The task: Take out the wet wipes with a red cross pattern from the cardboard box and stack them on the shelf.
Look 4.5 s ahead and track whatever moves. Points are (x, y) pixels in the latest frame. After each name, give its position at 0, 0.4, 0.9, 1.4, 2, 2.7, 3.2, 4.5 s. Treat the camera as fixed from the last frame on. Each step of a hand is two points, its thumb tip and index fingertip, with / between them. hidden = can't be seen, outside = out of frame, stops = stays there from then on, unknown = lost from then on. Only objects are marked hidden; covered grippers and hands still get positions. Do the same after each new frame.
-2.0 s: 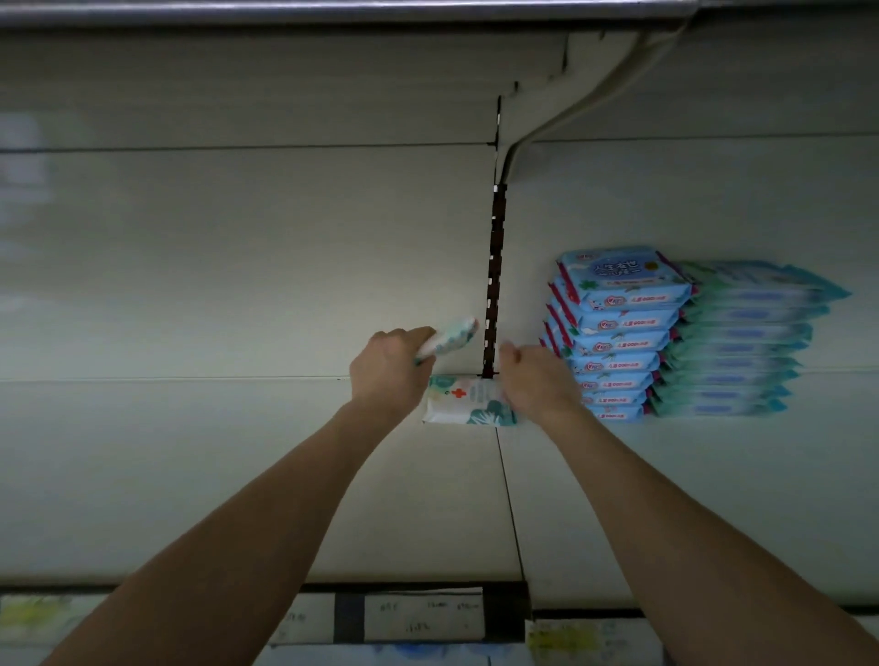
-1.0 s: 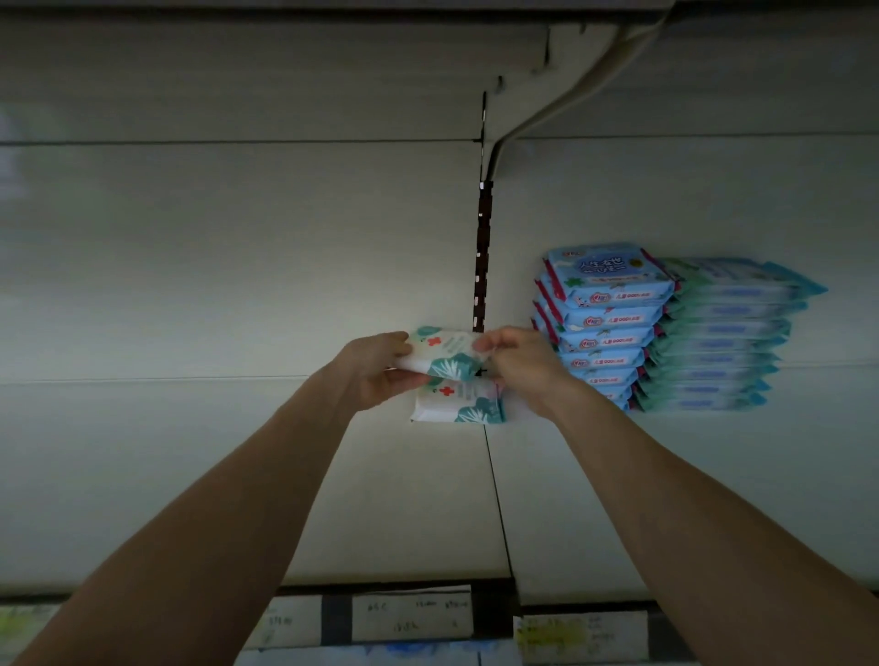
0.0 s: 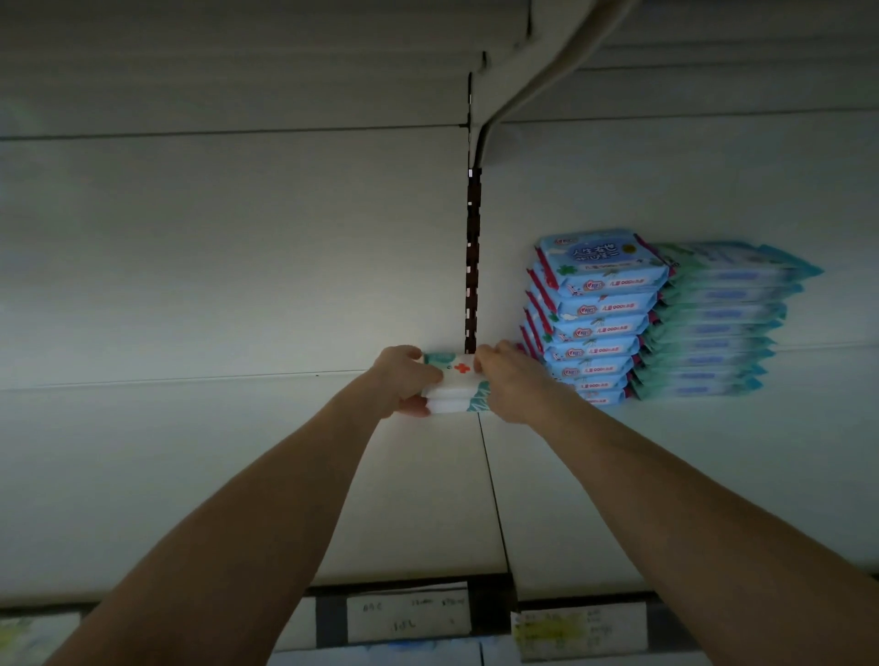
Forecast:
white and teal red-cross wet wipes pack: (457, 376) (460, 374) (450, 373) (521, 385) (521, 385) hidden hidden hidden
left hand: (443, 385)/(424, 362) (439, 405)/(444, 355) (437, 401)/(434, 359) (389, 407)/(378, 360) outside unknown
right hand: (491, 395)/(477, 360) (490, 387)/(477, 346) (476, 396)/(464, 361) (446, 392)/(424, 370) outside unknown

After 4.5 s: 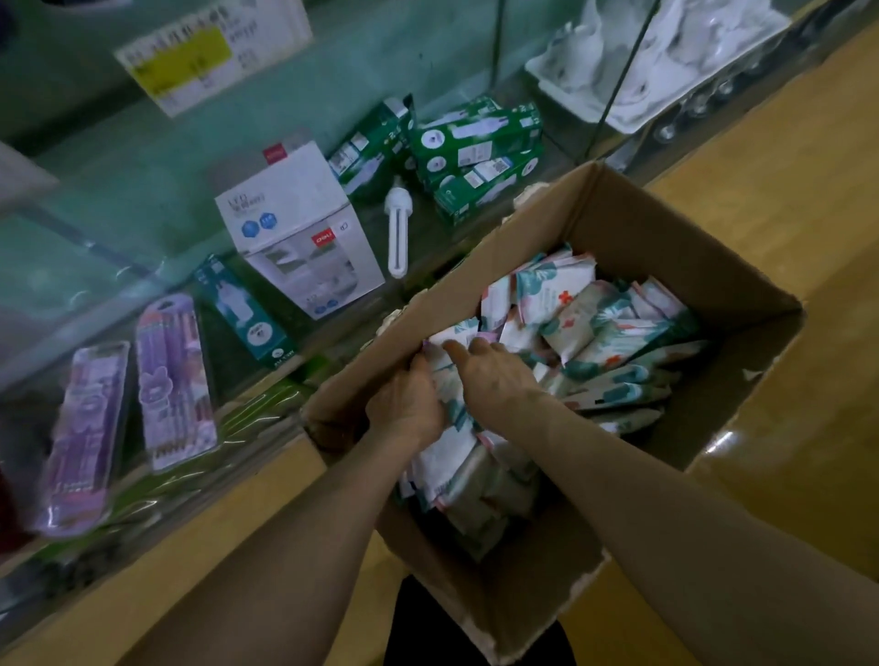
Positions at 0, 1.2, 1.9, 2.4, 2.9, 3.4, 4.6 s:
white and teal red-cross wet wipes pack: (452, 343) (453, 382) (423, 368) (438, 349) (689, 200) hidden hidden
white and teal red-cross wet wipes pack: hidden hidden (455, 378) (472, 382) (755, 312) hidden hidden
left hand: (448, 401)/(425, 346) (454, 360)/(448, 374) (435, 387)/(404, 371) (442, 370)/(419, 351) (677, 247)/(635, 191) unknown
right hand: (470, 376)/(446, 334) (469, 345)/(472, 359) (438, 385)/(454, 386) (472, 372)/(485, 382) (795, 320)/(790, 354) unknown

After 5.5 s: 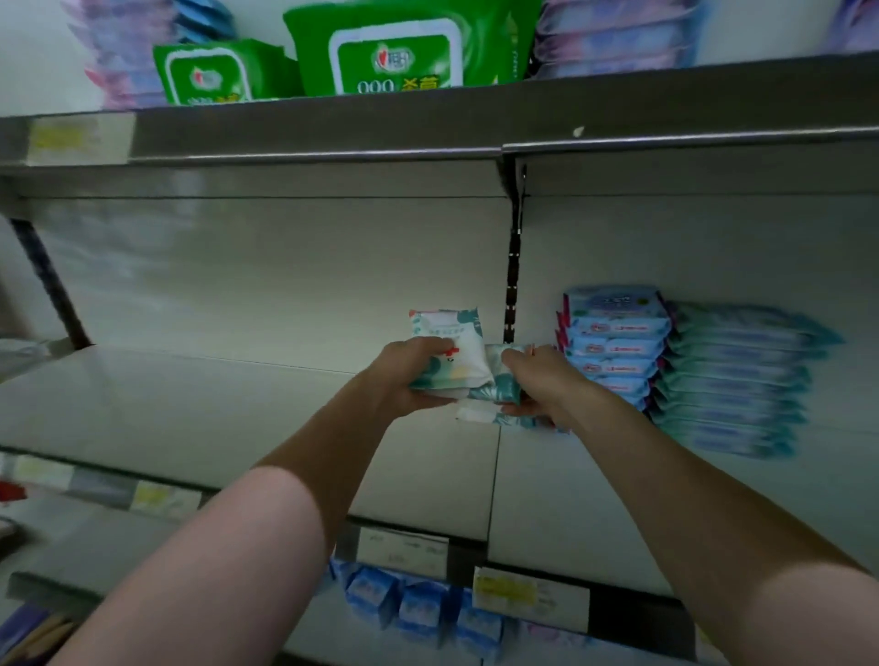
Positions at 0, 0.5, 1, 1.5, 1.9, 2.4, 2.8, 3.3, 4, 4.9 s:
white and teal red-cross wet wipes pack: (450, 349) (474, 344) (471, 348) (458, 347) (466, 348) (486, 354) (497, 359) (493, 363) (500, 365) (497, 371)
white and teal red-cross wet wipes pack: (497, 373) (508, 367) (503, 378) (483, 388) (497, 388) stops
left hand: (456, 354)/(449, 350) (477, 351)/(475, 349) (475, 358)/(472, 355) (456, 352)/(457, 350) (466, 350)/(471, 348) (480, 368)/(456, 342) (490, 367)/(477, 357) (503, 380)/(478, 381) (498, 375)/(490, 352) (326, 404)/(319, 372)
right hand: (499, 355)/(496, 367) (515, 375)/(516, 378) (527, 383)/(523, 378) (494, 382)/(493, 344) (488, 337)/(489, 311) (516, 370)/(516, 361) (529, 371)/(526, 375) (521, 375)/(518, 358) (525, 383)/(522, 366) (380, 399)/(372, 398)

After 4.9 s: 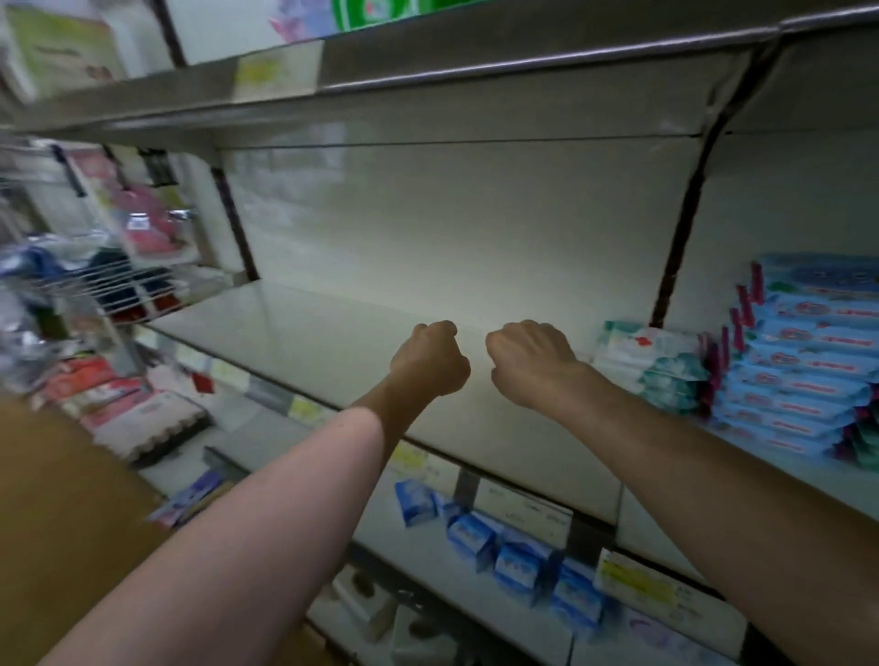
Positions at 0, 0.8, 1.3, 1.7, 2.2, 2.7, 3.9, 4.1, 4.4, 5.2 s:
left hand: (453, 354)/(448, 322) outside unknown
right hand: (510, 357)/(501, 355) outside unknown

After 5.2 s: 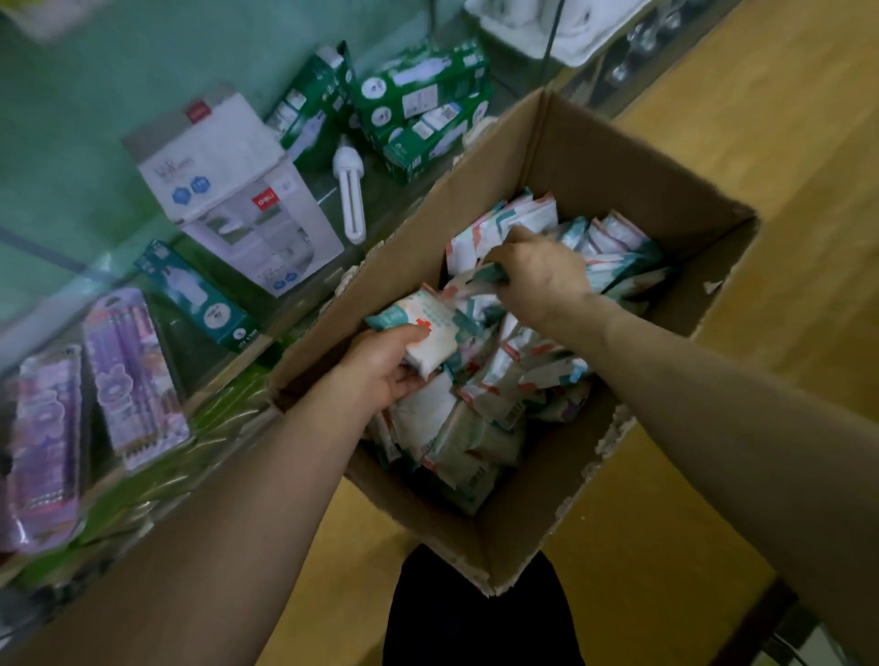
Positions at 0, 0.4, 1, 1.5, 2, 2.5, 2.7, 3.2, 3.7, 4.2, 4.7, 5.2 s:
white and teal red-cross wet wipes pack: (424, 328) (502, 236) hidden hidden hidden hidden hidden hidden hidden hidden hidden hidden
white and teal red-cross wet wipes pack: (477, 282) (615, 204) hidden hidden hidden hidden hidden hidden hidden hidden hidden hidden
left hand: (433, 333)/(426, 331) (510, 239)/(493, 229) unknown
right hand: (495, 272)/(489, 258) (641, 185)/(654, 188) unknown

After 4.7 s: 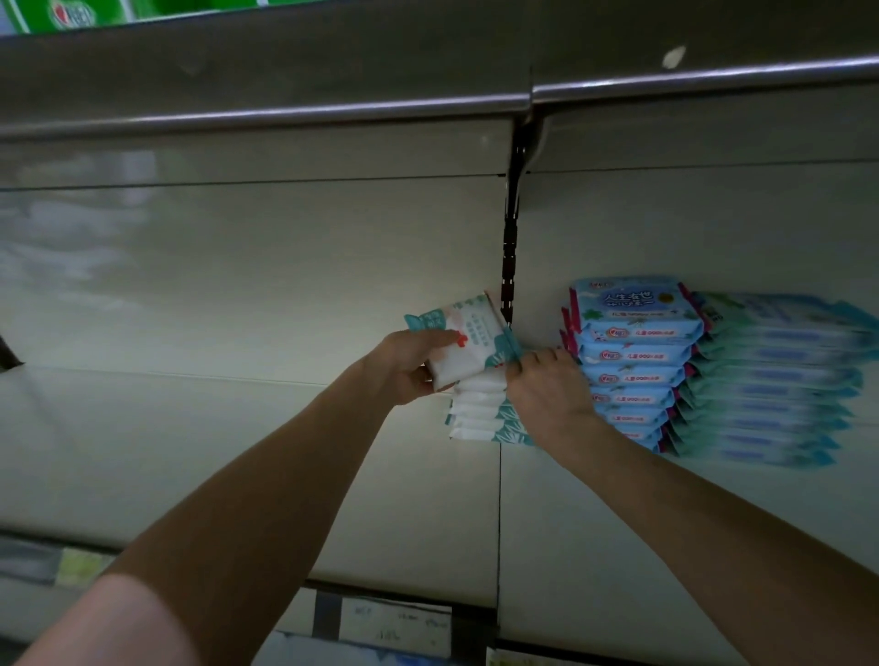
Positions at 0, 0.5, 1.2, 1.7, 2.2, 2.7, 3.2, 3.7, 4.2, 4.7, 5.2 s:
white and teal red-cross wet wipes pack: (464, 339) (485, 334) (499, 353) (494, 357) (499, 356) (499, 356) (489, 362) (489, 362) hidden hidden hidden
left hand: (463, 347)/(455, 337) (490, 336)/(492, 332) (497, 366)/(484, 337) (468, 381)/(482, 333) (479, 368)/(498, 337) (481, 372)/(498, 335) (398, 393)/(403, 348) (114, 497)/(119, 441) unknown
right hand: (529, 391)/(528, 367) (516, 349)/(496, 314) (536, 357)/(517, 349) (542, 365)/(510, 341) (547, 372)/(521, 341) (542, 377)/(519, 343) (452, 392)/(443, 371) (188, 455)/(180, 442) unknown

